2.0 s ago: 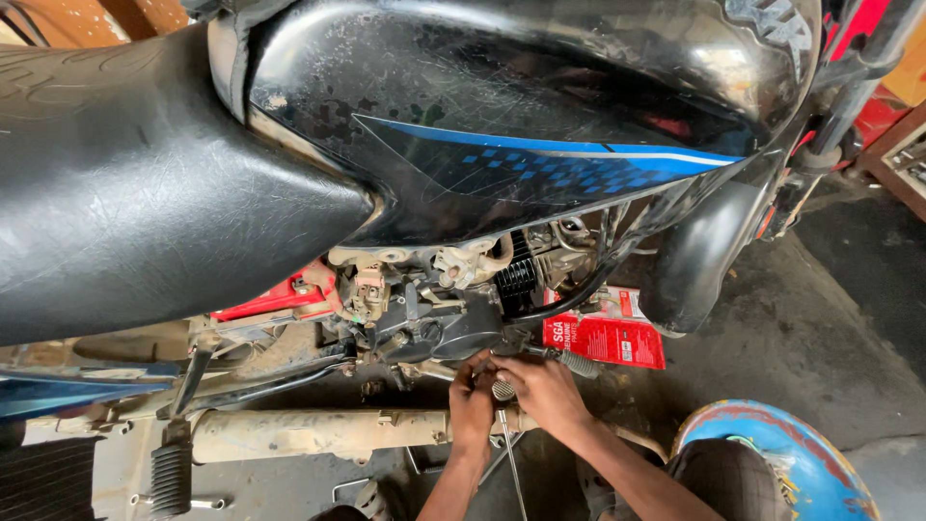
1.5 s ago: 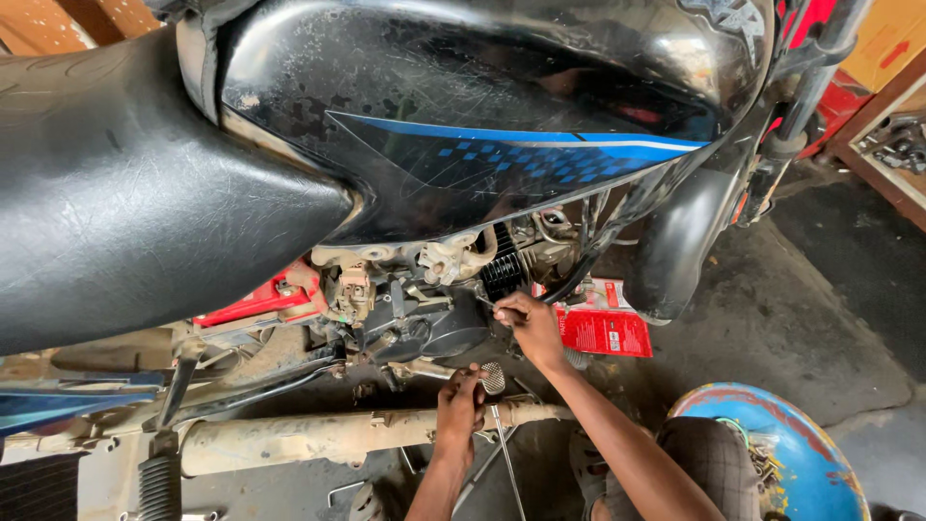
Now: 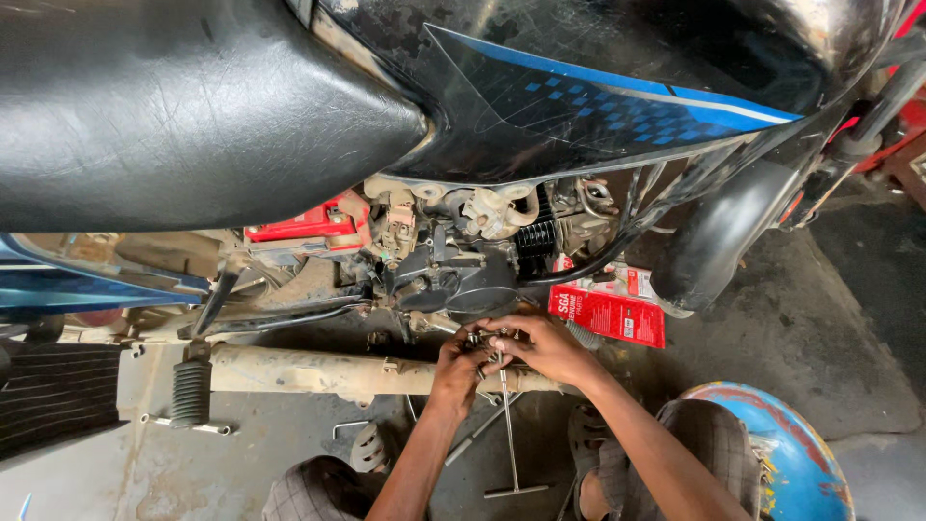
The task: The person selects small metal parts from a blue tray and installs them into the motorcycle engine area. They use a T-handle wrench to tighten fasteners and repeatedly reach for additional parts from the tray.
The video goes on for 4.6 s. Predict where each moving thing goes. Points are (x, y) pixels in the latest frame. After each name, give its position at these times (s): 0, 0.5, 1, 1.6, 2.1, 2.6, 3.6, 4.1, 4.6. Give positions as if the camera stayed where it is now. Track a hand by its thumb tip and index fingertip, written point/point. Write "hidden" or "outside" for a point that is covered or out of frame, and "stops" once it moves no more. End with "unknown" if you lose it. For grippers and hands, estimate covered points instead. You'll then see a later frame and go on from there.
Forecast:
handful of long steel bolts: (483, 352) (478, 359) (469, 354) (454, 352) (452, 356) (436, 363) hidden hidden hidden
left hand: (492, 345)/(491, 323) (474, 335)/(485, 329) (462, 333)/(474, 329) (464, 334)/(467, 335) (455, 329)/(470, 345) (440, 340)/(450, 341) (371, 287)/(369, 273) (385, 269)/(382, 259) (382, 284)/(378, 277)
right hand: (499, 346)/(491, 330) (526, 288)/(525, 288) (517, 273)/(514, 267) (494, 297)/(491, 289) (475, 340)/(473, 328) (458, 351)/(448, 335) (497, 344)/(488, 311) (520, 344)/(512, 311) (510, 351)/(503, 326)

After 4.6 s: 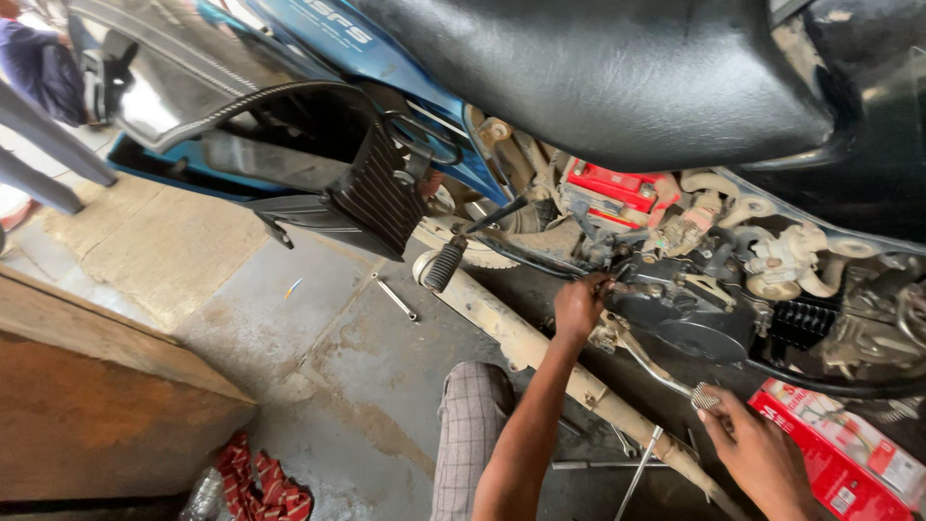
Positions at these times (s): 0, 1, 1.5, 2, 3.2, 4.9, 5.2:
left hand: (610, 282)/(610, 275) (599, 285)/(598, 275) (599, 292)/(600, 279) (606, 284)/(605, 277) (707, 423)/(707, 413) (604, 290)/(603, 288) (604, 296)/(601, 287)
right hand: (703, 417)/(708, 390) (698, 420)/(705, 397) (697, 420)/(706, 394) (664, 438)/(656, 413) (689, 416)/(671, 414) unknown

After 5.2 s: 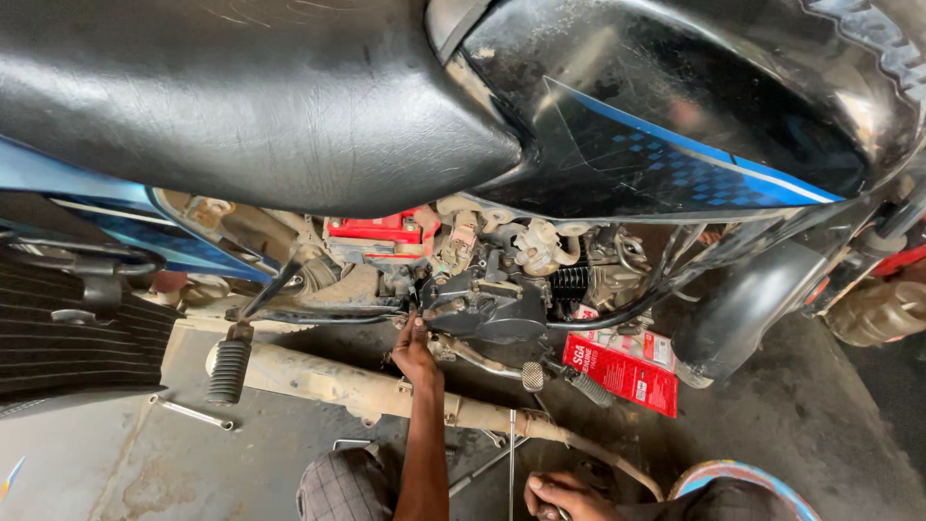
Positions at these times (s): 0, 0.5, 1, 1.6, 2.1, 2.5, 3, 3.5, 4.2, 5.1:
handful of long steel bolts: (561, 512) (555, 508) (555, 486) (578, 439) (568, 445) (558, 459) (570, 458) stops
long steel bolt: hidden hidden hidden hidden (541, 431) (419, 344) (432, 349) hidden hidden hidden
left hand: (419, 316)/(414, 308) (415, 315)/(412, 306) (411, 300)/(414, 308) (549, 413)/(542, 403) (536, 429)/(547, 414) (425, 347)/(424, 354) (427, 330)/(431, 316) (411, 325)/(415, 321) (414, 331)/(418, 321) (422, 335)/(422, 326)
right hand: (534, 485)/(539, 513) (534, 475)/(531, 501) (549, 454)/(537, 475) (605, 415)/(566, 405) (589, 421)/(560, 417) (572, 427)/(540, 427) (584, 431)/(554, 428) (584, 437)/(558, 433) stops

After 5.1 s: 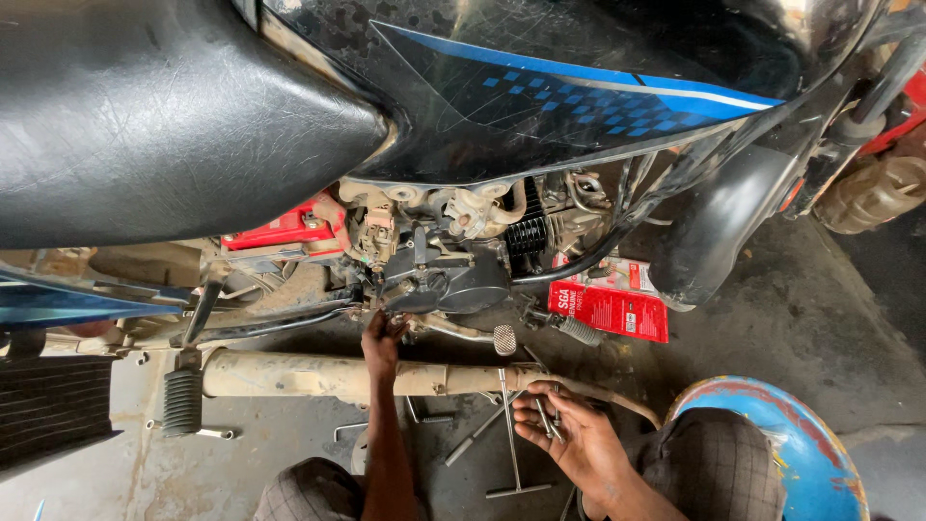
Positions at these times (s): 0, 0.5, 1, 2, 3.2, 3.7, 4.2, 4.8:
handful of long steel bolts: (548, 420) (546, 419) (544, 413) (559, 390) (553, 408) stops
left hand: (394, 313)/(392, 303) (387, 316)/(381, 303) (399, 319)/(384, 315) (539, 407)/(543, 381) (422, 309)/(419, 298) (418, 307)/(410, 297) (426, 313)/(417, 302) (418, 309)/(416, 301)
right hand: (557, 392)/(532, 392) (555, 393)/(529, 392) (560, 384)/(529, 382) (593, 364)/(544, 356) (564, 385)/(535, 391) stops

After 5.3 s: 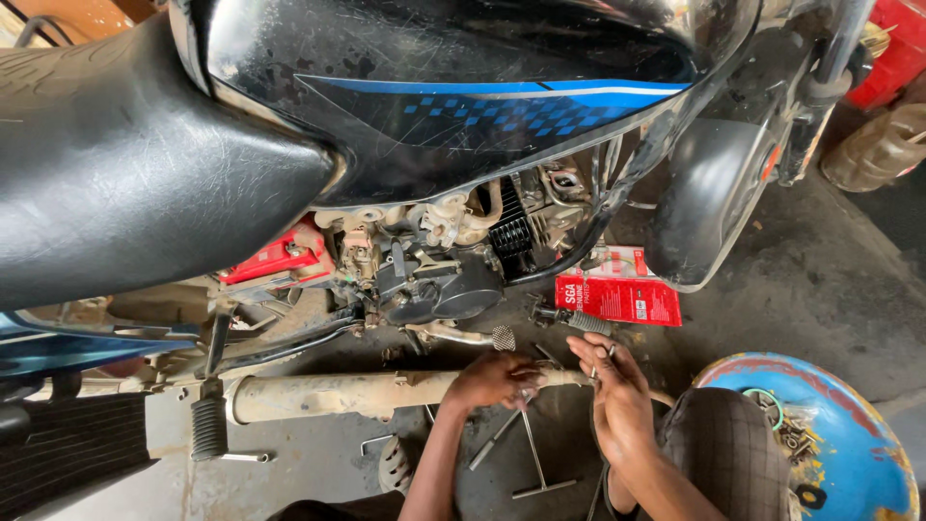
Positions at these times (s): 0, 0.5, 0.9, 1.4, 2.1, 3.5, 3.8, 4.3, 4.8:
handful of long steel bolts: (602, 362) (575, 362) (593, 355) (594, 368) (592, 372) (594, 379) (590, 375) (579, 361) (799, 419)
left hand: (534, 377)/(538, 374) (569, 373)/(563, 356) (539, 357)/(552, 351) (465, 316)/(465, 304) (455, 315)/(449, 302) (455, 307)/(434, 295) (455, 303)/(441, 289) (460, 313)/(451, 297) (449, 322)/(449, 315)
right hand: (598, 353)/(587, 339) (587, 350)/(562, 333) (590, 356)/(577, 331) (591, 369)/(566, 358) (592, 369)/(567, 374) (601, 362)/(569, 357) (601, 366)/(561, 349) (585, 365)/(567, 347) (790, 438)/(798, 413)

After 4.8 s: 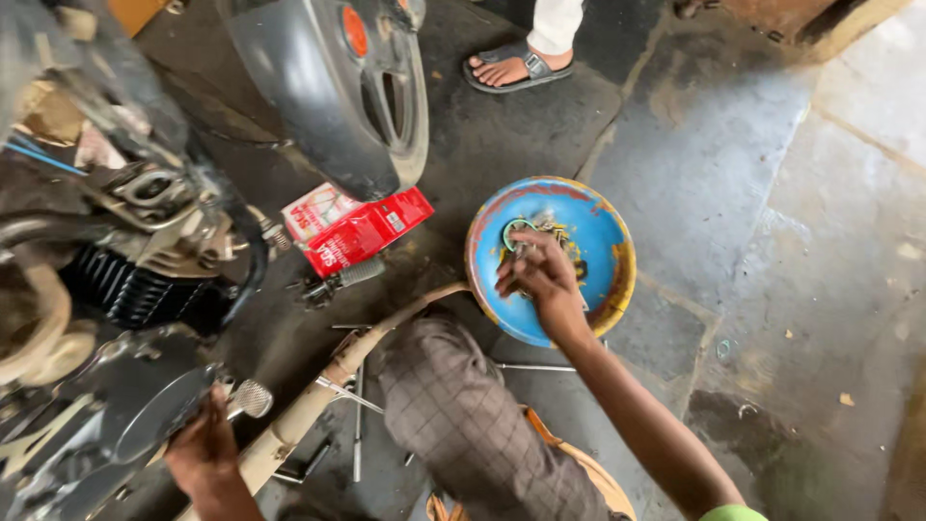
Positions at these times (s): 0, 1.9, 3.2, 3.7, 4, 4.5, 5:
handful of long steel bolts: (521, 252) hidden hidden (287, 400) (321, 401) stops
steel bolt: hidden hidden hidden (321, 377) (327, 397) (314, 396) (314, 394)
left hand: (204, 393)/(203, 382) outside (323, 401)/(321, 378) (272, 404)/(279, 387) (310, 398)/(322, 381) (311, 407)/(311, 376) (325, 404)/(316, 375)
right hand: (524, 272)/(518, 247) (563, 243)/(563, 246) (311, 394)/(316, 384) (338, 381)/(307, 372) (339, 388)/(309, 390) (323, 380)/(294, 381) (311, 382)/(302, 373)

